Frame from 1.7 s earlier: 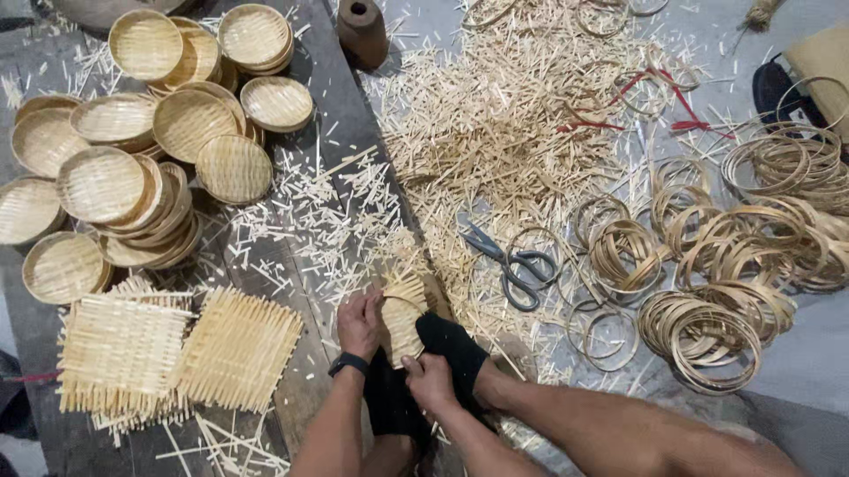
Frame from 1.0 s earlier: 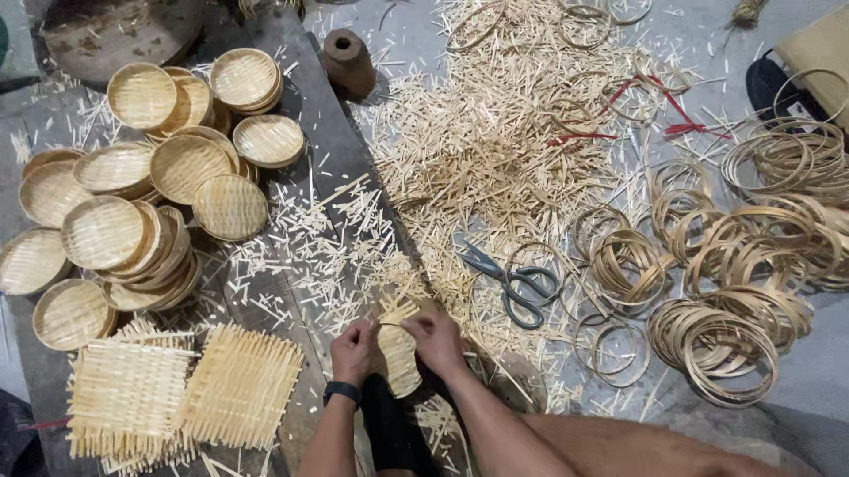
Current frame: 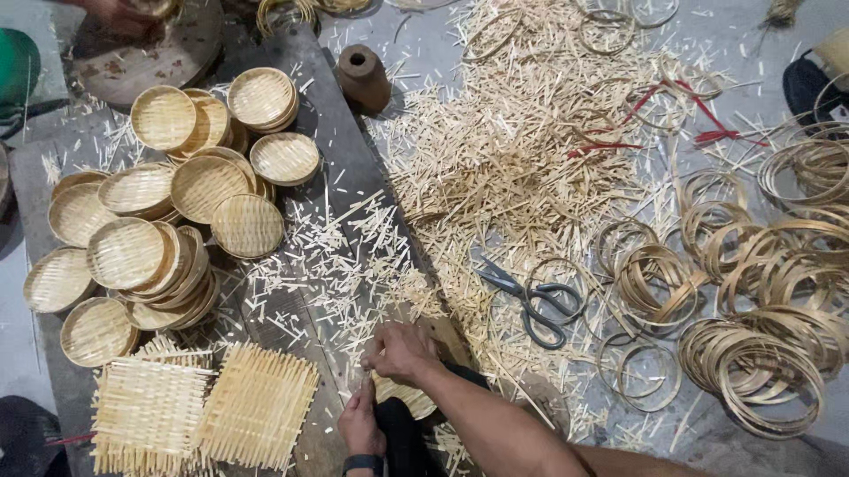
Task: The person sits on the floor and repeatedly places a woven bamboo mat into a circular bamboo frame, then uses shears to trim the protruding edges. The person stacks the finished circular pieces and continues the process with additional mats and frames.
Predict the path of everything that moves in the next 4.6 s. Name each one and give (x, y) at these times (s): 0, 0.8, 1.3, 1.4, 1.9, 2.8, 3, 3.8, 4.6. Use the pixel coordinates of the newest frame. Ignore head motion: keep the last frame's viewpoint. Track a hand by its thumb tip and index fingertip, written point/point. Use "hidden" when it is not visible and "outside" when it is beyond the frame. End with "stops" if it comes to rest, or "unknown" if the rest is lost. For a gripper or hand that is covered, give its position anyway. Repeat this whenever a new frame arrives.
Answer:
large metal shears: (523, 295) (523, 295) (523, 295) (523, 295) (521, 320) (488, 337) (474, 331) (476, 328) (461, 337)
woven bamboo mat: (405, 388) (418, 374) (414, 362) (404, 364) (407, 373) (423, 345) (426, 349) (422, 353) (425, 369)
bamboo ring frame: (402, 384) (418, 374) (414, 362) (404, 364) (407, 373) (423, 345) (426, 349) (422, 353) (425, 369)
small wooden block: hidden (408, 375) (403, 373) (393, 374) (404, 380) (426, 353) (430, 357) (427, 362) (430, 373)
left hand: (366, 380)/(373, 382) (431, 408)/(416, 388) (422, 392)/(409, 354) (418, 388)/(406, 354) (431, 388)/(413, 359) (446, 359)/(397, 344) (447, 367)/(404, 343) (446, 371)/(402, 346) (420, 394)/(428, 347)
right hand: (361, 363)/(378, 355) (546, 351)/(552, 309) (613, 319)/(606, 313) (634, 298)/(630, 298) (547, 350)/(546, 318) (504, 355)/(514, 334) (492, 345)/(506, 323) (494, 347)/(508, 324) (487, 354)/(496, 333)

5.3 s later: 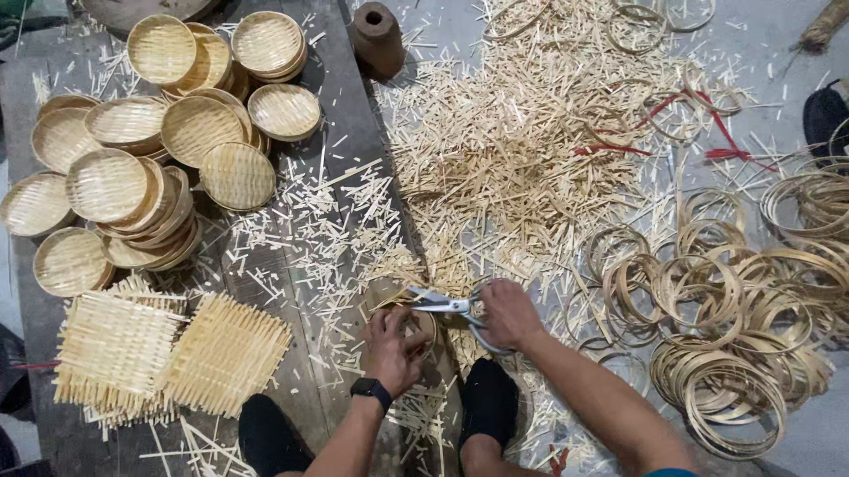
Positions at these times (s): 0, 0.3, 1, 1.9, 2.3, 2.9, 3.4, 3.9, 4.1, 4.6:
large metal shears: (460, 306) (469, 306) (458, 307) (470, 287) stops
woven bamboo mat: (403, 326) (400, 325) (412, 339) (416, 348) (415, 330) (410, 326) (401, 322) (417, 329) (401, 344) (174, 63)
bamboo ring frame: (403, 326) (400, 325) (412, 339) (416, 348) (415, 330) (410, 326) (401, 322) (417, 329) (401, 344) (174, 63)
small wooden block: (409, 330) (400, 328) (414, 338) (420, 348) (417, 309) (413, 319) (424, 327) (436, 336) (443, 341) hidden
left hand: (417, 356)/(430, 338) (418, 344)/(396, 313) (398, 359)/(402, 322) (395, 319)/(394, 323) (390, 329)/(398, 319) (399, 346)/(402, 347) (389, 324)/(382, 328) (391, 322)/(402, 320) (371, 315)/(384, 328) (327, 291)/(351, 316)
right hand: (475, 320)/(488, 302) (482, 314)/(489, 297) (480, 320)/(496, 310) (433, 322)/(440, 321) (421, 314)/(420, 322) (416, 315)/(420, 322) (420, 320)/(426, 321) (420, 347)/(438, 337) (435, 348)/(438, 338) (449, 339)/(435, 330)

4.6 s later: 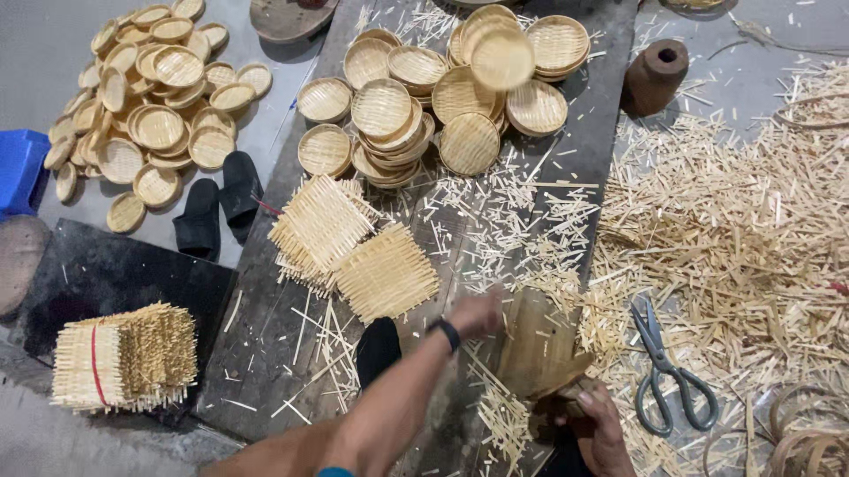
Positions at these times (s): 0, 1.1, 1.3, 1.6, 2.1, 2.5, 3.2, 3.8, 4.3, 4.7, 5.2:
round wooden disc: (557, 375) (535, 349) (534, 350) hidden hidden hidden hidden hidden hidden hidden hidden
woven bamboo mat: (387, 273) (397, 262) (422, 254) (534, 355) (543, 357) (553, 372) stops
bamboo ring frame: hidden hidden hidden hidden hidden hidden (616, 441) outside (555, 388) (554, 400) (544, 393)
left hand: (496, 283)/(499, 316) (377, 292)/(366, 294) (400, 279)/(393, 280) (489, 345)/(474, 328) (496, 351)/(482, 335) (484, 348)/(460, 325) (588, 376)/(605, 389) (554, 347)/(560, 408) (517, 326)/(526, 340) (532, 333)/(523, 348) (516, 355)/(526, 347)
right hand: (584, 395)/(570, 378) (558, 373)/(554, 373) (560, 370)/(557, 369) (582, 368)/(576, 363) (570, 374)/(582, 368) (779, 456)/(814, 469) (604, 457)/(617, 420) (575, 431)/(568, 408) (634, 380)/(606, 386) (613, 372)/(601, 396) (588, 383)/(587, 372)

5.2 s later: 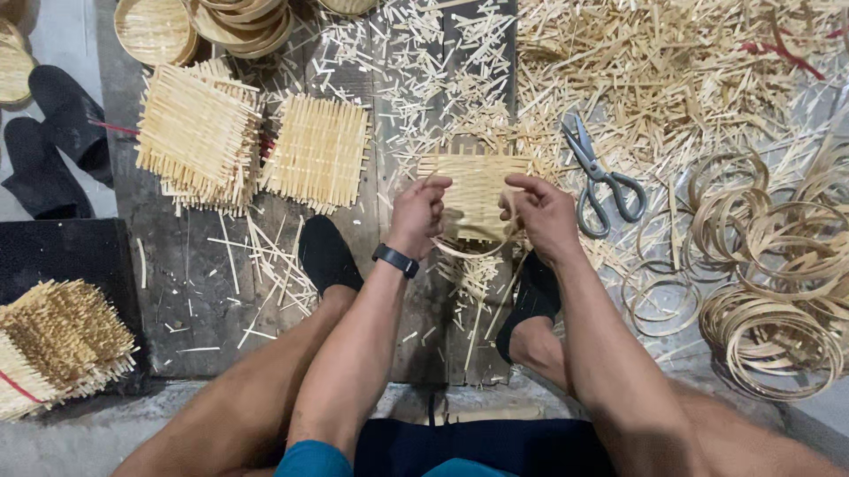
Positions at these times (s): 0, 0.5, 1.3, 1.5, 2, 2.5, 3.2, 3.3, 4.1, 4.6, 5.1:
woven bamboo mat: (474, 195) (474, 195) (474, 195) (474, 195) (474, 195) (496, 202) (479, 199) (477, 198) (474, 188) (503, 180) (507, 176)
bamboo ring frame: (474, 220) (476, 210) (474, 204) (474, 205) (472, 214) (490, 208) (478, 207) (475, 207) (471, 198) (492, 183) (492, 184)
left hand: (436, 192)/(445, 181) (436, 194)/(431, 191) (437, 196)/(428, 195) (436, 196)/(428, 189) (438, 192)/(434, 195) (482, 164)/(479, 166) (469, 166)/(467, 172) (468, 166)/(463, 173) (442, 169)/(428, 164) (480, 208)/(489, 199) (502, 207)/(494, 163)
right hand: (513, 194)/(509, 184) (511, 196)/(521, 189) (510, 196)/(518, 190) (508, 199)/(516, 192) (511, 205)/(516, 201) (473, 242)/(469, 255) (502, 188)/(506, 198) (499, 186)/(506, 196) (487, 128)/(493, 139) (627, 210)/(639, 196) (593, 224)/(603, 207)

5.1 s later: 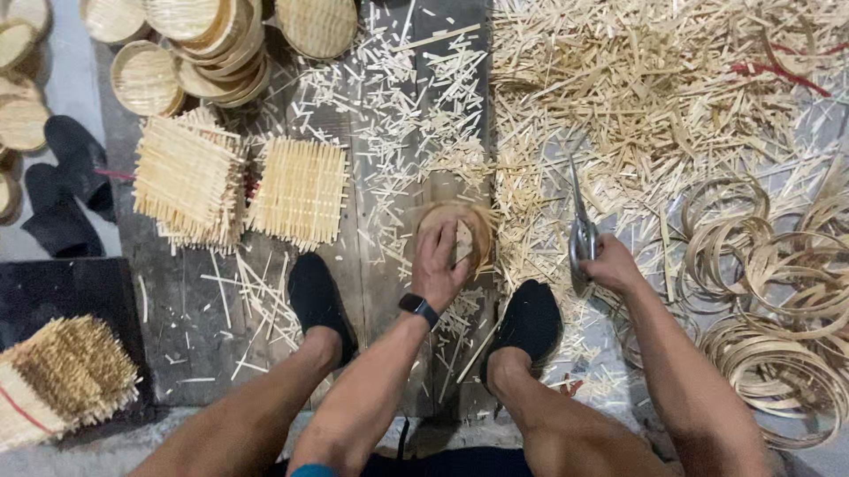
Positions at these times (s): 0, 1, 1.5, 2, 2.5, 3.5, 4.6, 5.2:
large metal shears: (582, 233) (521, 233) (529, 238) (537, 239) (523, 241) (523, 242) (586, 207) (586, 207)
small wooden block: (459, 238) (464, 242) (463, 247) (471, 245) (471, 258) (459, 253) (478, 280) (476, 268)
woven bamboo mat: (455, 237) (461, 236) (461, 242) (465, 245) (463, 254) (456, 249) (476, 272) (470, 272)
bamboo ring frame: (455, 237) (463, 237) (462, 243) (466, 246) (464, 255) (456, 250) (475, 273) (470, 272)
left hand: (468, 258)/(454, 218) (479, 260)/(461, 219) (468, 273)/(468, 226) (464, 266)/(463, 223) (473, 279)/(478, 242) (473, 275)/(468, 236) (472, 246)/(465, 236) (444, 268)/(452, 269)
right hand: (580, 269)/(594, 250) (540, 253)/(562, 241) (556, 253)/(570, 239) (555, 257)/(574, 243) (543, 263)/(568, 246) (547, 257)/(565, 244) (502, 259)/(505, 260) (505, 277)/(505, 286)

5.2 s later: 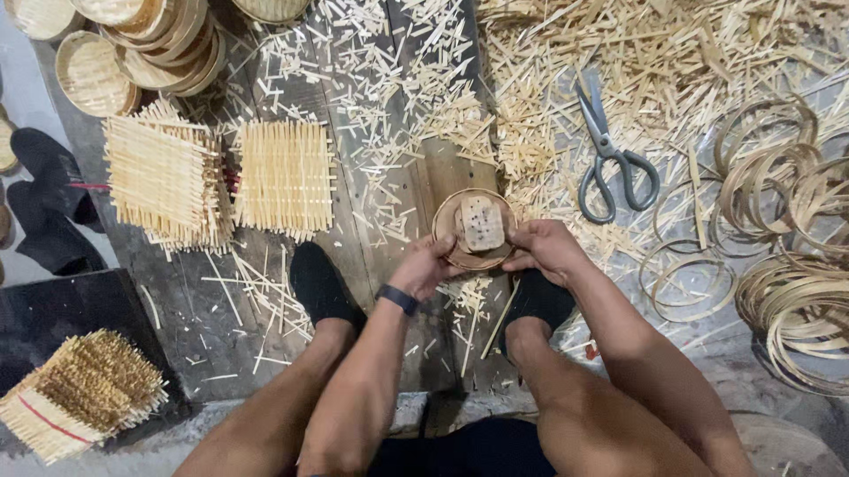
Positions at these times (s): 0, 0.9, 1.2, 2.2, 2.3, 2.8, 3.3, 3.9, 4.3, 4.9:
small wooden block: (482, 224) (476, 244) (486, 231) hidden hidden hidden hidden hidden hidden hidden
round wooden disc: hidden hidden hidden (501, 197) (483, 202) (442, 201) (442, 200) hidden hidden hidden
woven bamboo mat: (475, 229) (464, 242) (470, 206) hidden hidden hidden hidden hidden hidden hidden
bamboo ring frame: (475, 229) (464, 242) (470, 206) hidden hidden hidden hidden hidden hidden hidden
woven bamboo mat: (284, 179) (284, 179) (284, 179) (284, 179) (284, 179) (284, 179) (266, 161) (447, 203) (434, 197) (443, 209)
left hand: (447, 227)/(456, 227) (444, 242)/(451, 240) (456, 205)/(461, 188) (437, 168)/(437, 179) (451, 185)/(459, 197) (331, 187)/(269, 162) (306, 190)/(278, 160) (413, 234)/(382, 200) (374, 216)/(369, 209) (369, 215)/(336, 205)
right hand: (513, 231)/(513, 240) (499, 238)/(510, 219) (466, 238)/(485, 199) (531, 209)/(507, 207) (520, 205)/(498, 206) (472, 222)/(465, 223) (484, 221)/(479, 228) (488, 210)/(496, 210) (496, 203)/(501, 207) (488, 207)/(499, 210)

